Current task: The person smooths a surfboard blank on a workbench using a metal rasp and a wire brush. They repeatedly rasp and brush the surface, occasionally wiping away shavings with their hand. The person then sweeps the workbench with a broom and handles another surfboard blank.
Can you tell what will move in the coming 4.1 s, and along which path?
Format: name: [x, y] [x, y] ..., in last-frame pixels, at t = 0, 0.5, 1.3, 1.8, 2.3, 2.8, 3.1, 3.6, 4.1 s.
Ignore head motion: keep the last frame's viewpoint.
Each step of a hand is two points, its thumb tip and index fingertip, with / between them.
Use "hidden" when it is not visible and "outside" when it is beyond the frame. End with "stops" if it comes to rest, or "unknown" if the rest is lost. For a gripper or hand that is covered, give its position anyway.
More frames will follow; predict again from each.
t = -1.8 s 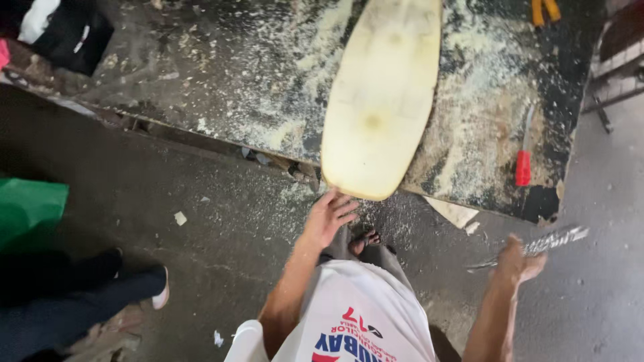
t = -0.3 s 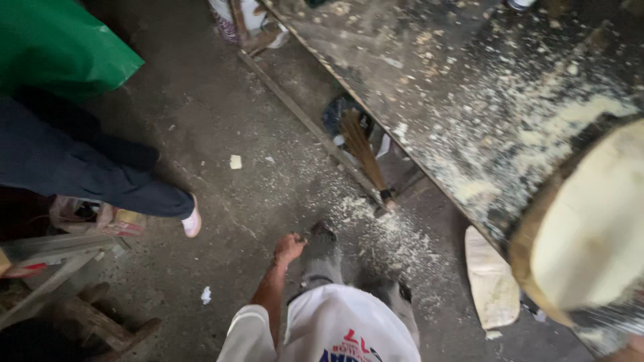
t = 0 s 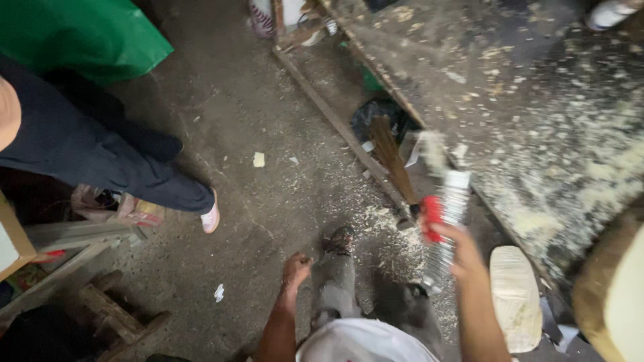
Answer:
long metal rasp: [447, 229] [400, 172] [437, 149] [438, 145] hidden hidden hidden hidden hidden
red-handled knife: [432, 214] [394, 166] [413, 152] [425, 142] [435, 142] [424, 148] [418, 147] hidden hidden
stick broom: [392, 163] [392, 163] [392, 163] [392, 163] [392, 163] [392, 163] [392, 163] [399, 180] [399, 197]
left hand: [318, 251]/[311, 251] [299, 287]/[293, 288] [310, 297]/[305, 300] [313, 287]/[308, 289] [308, 290]/[302, 294] [289, 255]/[293, 256] [348, 214]/[345, 209] [359, 229]/[348, 210] [437, 266]/[431, 251]
right hand: [436, 226]/[429, 215] [388, 168]/[394, 163] [428, 136]/[431, 143] [432, 125]/[432, 133] [454, 136]/[448, 148] [454, 112]/[458, 117] [379, 199]/[382, 180] [409, 208]/[412, 197] [403, 230]/[409, 216]

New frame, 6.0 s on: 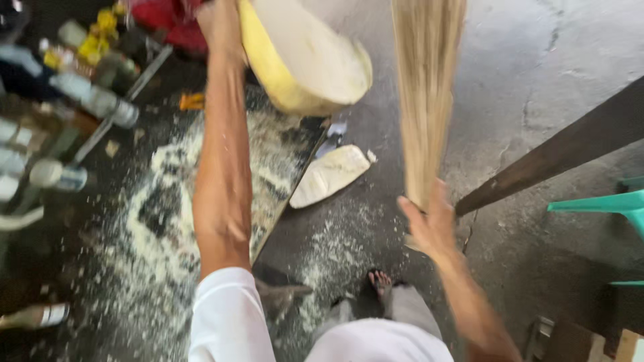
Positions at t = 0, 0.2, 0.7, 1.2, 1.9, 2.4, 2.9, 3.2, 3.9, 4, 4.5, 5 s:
pale yellow foam blank: [305, 55] [316, 63] [298, 82] [265, 128] [281, 152] [289, 145] [299, 145] [308, 140] [355, 228] [347, 260] outside outside
stick broom: [427, 101] [360, 115] [343, 92] [314, 103] [465, 195] [366, 211] [396, 158] [394, 98] [409, 157] [350, 160] outside [218, 271]
left hand: outside outside/[266, 6] [255, 35]/[259, 32] [198, 107]/[204, 94] [198, 174]/[214, 161] [221, 177]/[225, 169] [238, 176]/[240, 170] [264, 175]/[258, 169] [353, 234]/[339, 232] [350, 260]/[341, 262] outside outside
right hand: [405, 201]/[428, 178] [390, 217]/[397, 205] [371, 190]/[384, 173] [362, 191]/[372, 173] [479, 287]/[503, 279] [351, 256]/[352, 257] [390, 218]/[396, 217] [417, 169]/[425, 154] [415, 167]/[422, 153] [382, 201]/[385, 187] outside [297, 276]/[301, 273]

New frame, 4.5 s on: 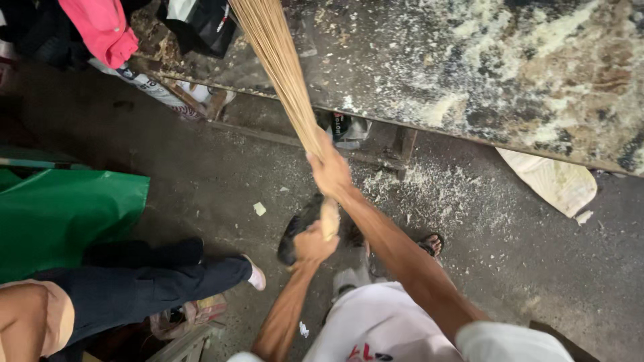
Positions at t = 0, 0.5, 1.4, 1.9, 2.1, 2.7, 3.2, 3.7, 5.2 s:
pale yellow foam blank: [324, 221] [306, 261] [337, 236] [343, 222] [348, 234] [340, 259] [341, 243] [326, 242] [338, 169]
stick broom: [279, 65] [447, 97] hidden hidden hidden outside [443, 82] [298, 148] [408, 146]
left hand: [337, 236]/[321, 228] [301, 257]/[281, 259] [341, 230]/[323, 235] [342, 220]/[323, 225] [336, 238]/[316, 241] [316, 243]/[309, 256] [316, 223]/[307, 237] [290, 219]/[290, 232] [310, 106]/[279, 104]
right hand: [310, 155]/[322, 127] [455, 187]/[453, 187] [424, 116]/[421, 109] [417, 133]/[417, 122] [531, 170]/[536, 160] outside [459, 187]/[478, 161] [369, 222]/[369, 187] [505, 264]/[515, 241]

